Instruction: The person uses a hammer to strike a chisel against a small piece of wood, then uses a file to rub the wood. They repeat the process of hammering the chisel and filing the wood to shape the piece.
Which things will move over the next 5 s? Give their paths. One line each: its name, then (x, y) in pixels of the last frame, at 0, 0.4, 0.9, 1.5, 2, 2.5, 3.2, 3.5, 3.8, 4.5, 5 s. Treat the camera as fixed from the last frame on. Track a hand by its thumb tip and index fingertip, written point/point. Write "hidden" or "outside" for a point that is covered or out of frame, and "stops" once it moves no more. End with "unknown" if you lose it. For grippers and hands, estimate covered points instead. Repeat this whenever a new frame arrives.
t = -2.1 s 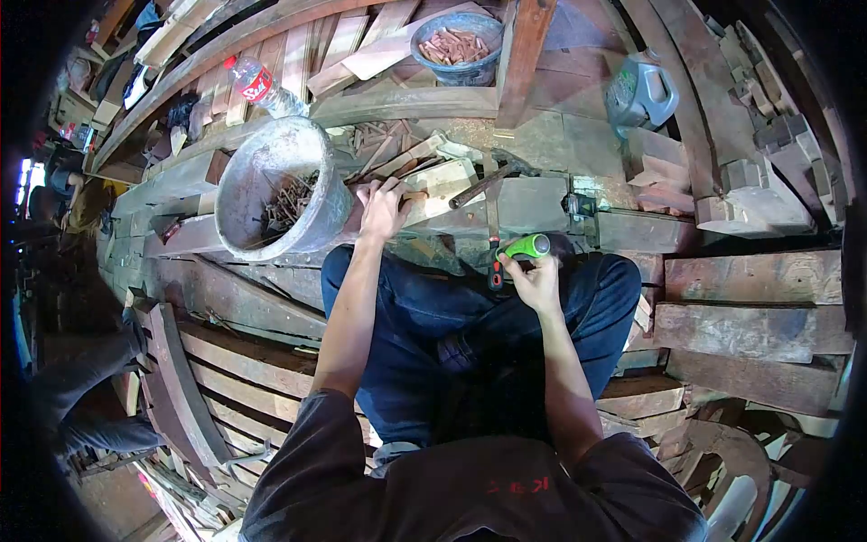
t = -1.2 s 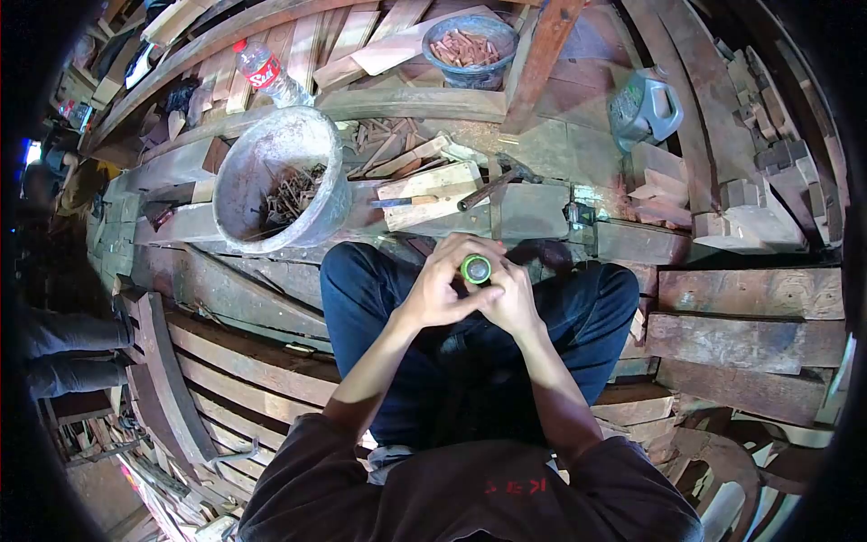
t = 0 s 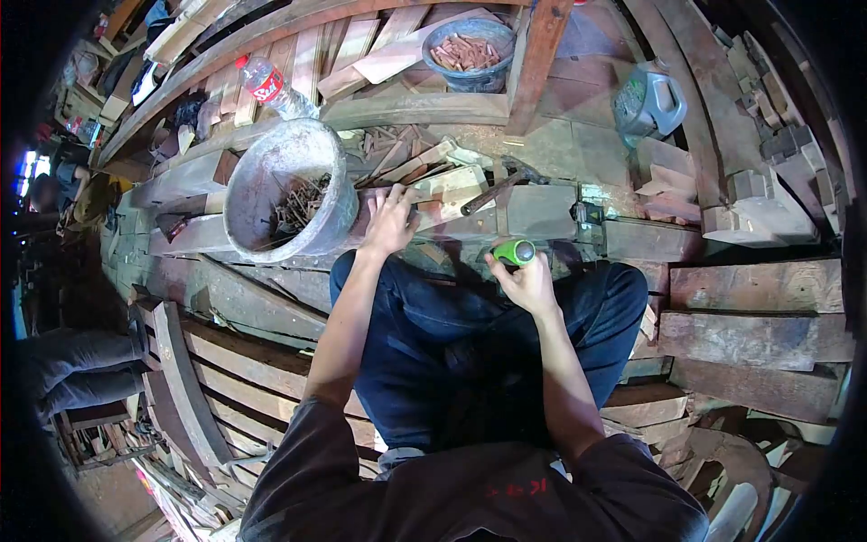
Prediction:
green-handled chisel: (509, 252) (509, 254) (512, 254) (514, 237) (466, 169) (466, 171) (467, 170) (469, 170) (468, 170) (466, 171) (456, 171)
left hand: (416, 219)/(418, 197) (421, 211)/(424, 195) (418, 201)/(419, 195) (420, 206)/(420, 198) (420, 210)/(420, 200) (418, 211)/(423, 200) (420, 211)/(421, 203) (420, 212)/(422, 198) (421, 208)/(420, 198) (420, 210)/(421, 199) (409, 178)/(409, 165)
right hand: (491, 260)/(498, 255) (490, 260)/(496, 256) (492, 259)/(497, 253) (492, 242)/(496, 235) (449, 184)/(452, 173) (455, 190)/(454, 177) (456, 189)/(453, 178) (458, 189)/(455, 177) (458, 187)/(455, 176) (456, 189)/(453, 178) (446, 190)/(444, 180)

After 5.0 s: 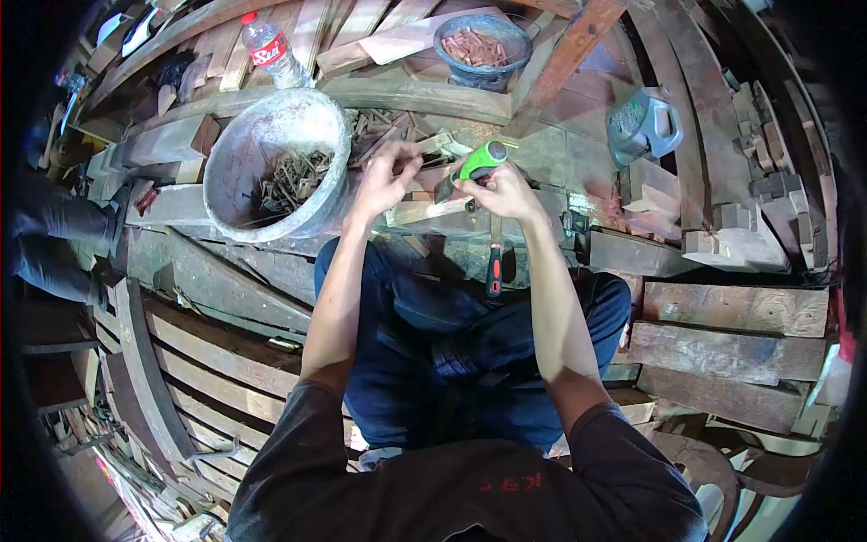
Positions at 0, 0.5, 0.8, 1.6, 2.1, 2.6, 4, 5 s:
green-handled chisel: (471, 167) (476, 146) (466, 154) (466, 159) (458, 147) (458, 149) (454, 143) (462, 142)
metal claw hammer: (473, 205) (473, 205) (473, 205) (504, 188) (537, 206) (597, 221) (548, 189) (593, 167)
left hand: (416, 166)/(418, 153) (511, 159)/(490, 158) (503, 151)/(484, 156) (489, 153)/(473, 162) (485, 149)/(472, 158) (482, 151)/(467, 156) (482, 141)/(461, 152) (487, 147)/(470, 151)
right hand: (459, 185)/(457, 174) (454, 186)/(456, 162) (473, 191)/(473, 179) (492, 181)/(485, 182) (534, 197)/(536, 208) (578, 237)/(581, 257) (567, 239)/(556, 291) (610, 212)/(601, 280)

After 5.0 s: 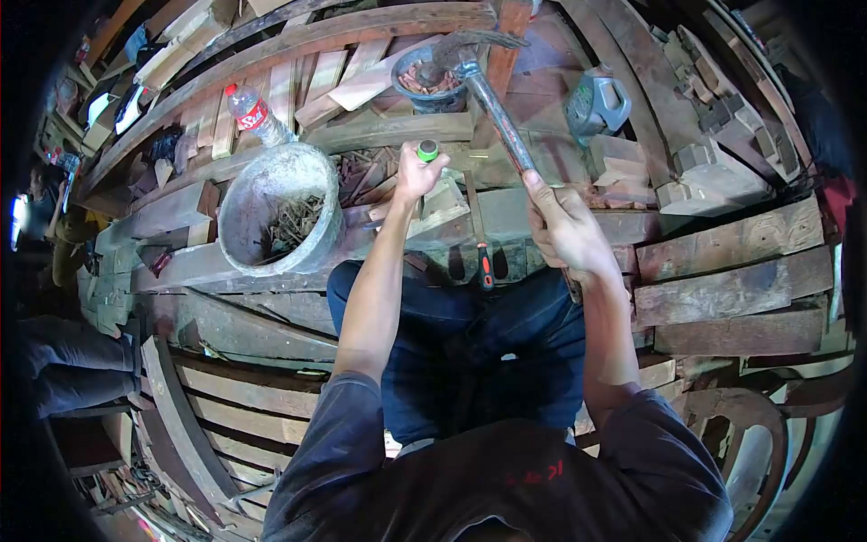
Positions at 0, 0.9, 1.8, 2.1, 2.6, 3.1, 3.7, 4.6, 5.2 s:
metal claw hammer: (515, 145) (519, 167) (520, 171) (519, 177) (529, 169) (509, 183) (537, 168) (531, 192) (513, 199)
left hand: (446, 158)/(434, 166) (453, 164)/(438, 168) stops
right hand: (530, 172)/(543, 228) (532, 193)/(543, 241) (536, 200)/(547, 250) (533, 201)/(549, 250) (537, 201)/(536, 250) (520, 212)/(533, 259) (543, 196)/(545, 247) (542, 212)/(553, 260) (525, 223)/(532, 272)

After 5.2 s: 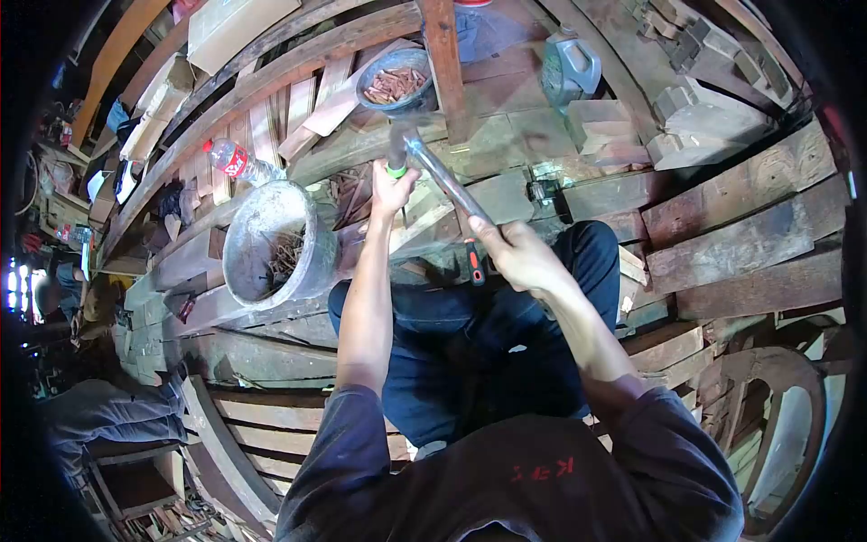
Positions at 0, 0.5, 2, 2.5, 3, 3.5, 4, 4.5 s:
green-handled chisel: (397, 178) (363, 202) (450, 210) (459, 196) stops
metal claw hammer: (459, 196) (501, 209) (537, 210) (509, 208) (520, 214) stops
small wood piece with metal strip: hidden (376, 228) (376, 228) (389, 224) (385, 191) (400, 211) (419, 223) (412, 222)
left hand: (417, 169)/(408, 181) (349, 181)/(344, 192) (456, 241)/(470, 213) (393, 232)/(393, 223) (361, 182)/(363, 168) (367, 186)/(352, 164) (374, 194)/(360, 173) (390, 190)/(380, 174)
right hand: (475, 219)/(497, 267) (511, 230)/(526, 270) (545, 226)/(557, 259) (506, 216)/(517, 236) (517, 226)/(520, 235) (518, 227)/(524, 237) (517, 227)/(521, 235) (518, 228)/(515, 233)

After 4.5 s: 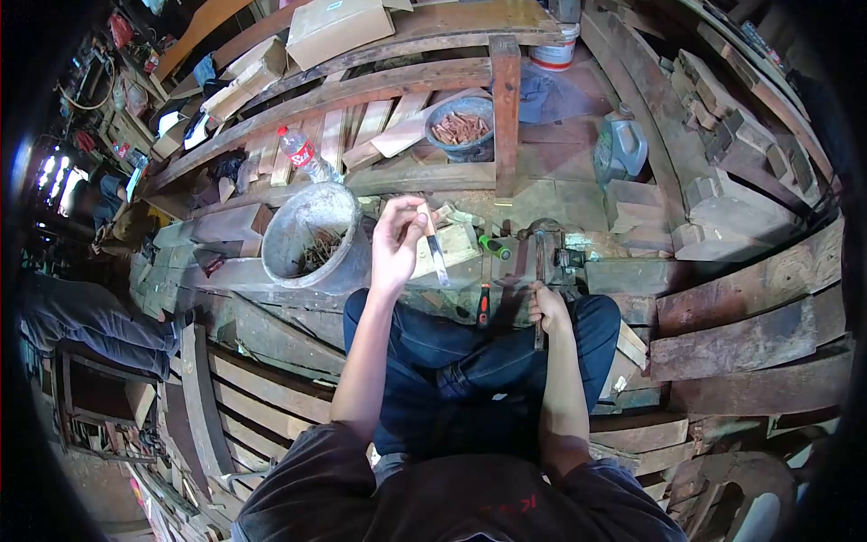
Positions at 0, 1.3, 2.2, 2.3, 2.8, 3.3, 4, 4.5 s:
green-handled chisel: (489, 244) (489, 244) (489, 244) (489, 244) (495, 249) (450, 179) (357, 168) (352, 164)
left hand: (426, 217)/(421, 202) (437, 254)/(440, 242) (435, 244)/(437, 233) (436, 245)/(438, 233) (494, 265)/(500, 237) (444, 165)/(441, 158) (217, 139)/(285, 114) (234, 120)/(265, 93)

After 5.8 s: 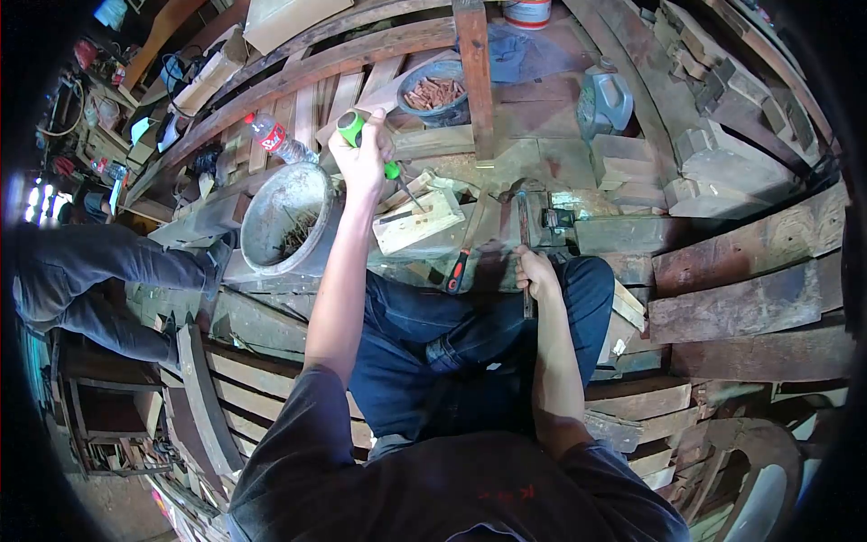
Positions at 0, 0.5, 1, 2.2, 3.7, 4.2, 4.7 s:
green-handled chisel: (379, 157) (403, 168) (403, 170) (408, 173) (402, 177) stops
left hand: (379, 112)/(371, 128) (411, 138)/(402, 152) (410, 143)/(402, 151) (416, 147)/(412, 155) (408, 151)/(400, 160) (404, 143)/(397, 151) (400, 151)/(396, 161)

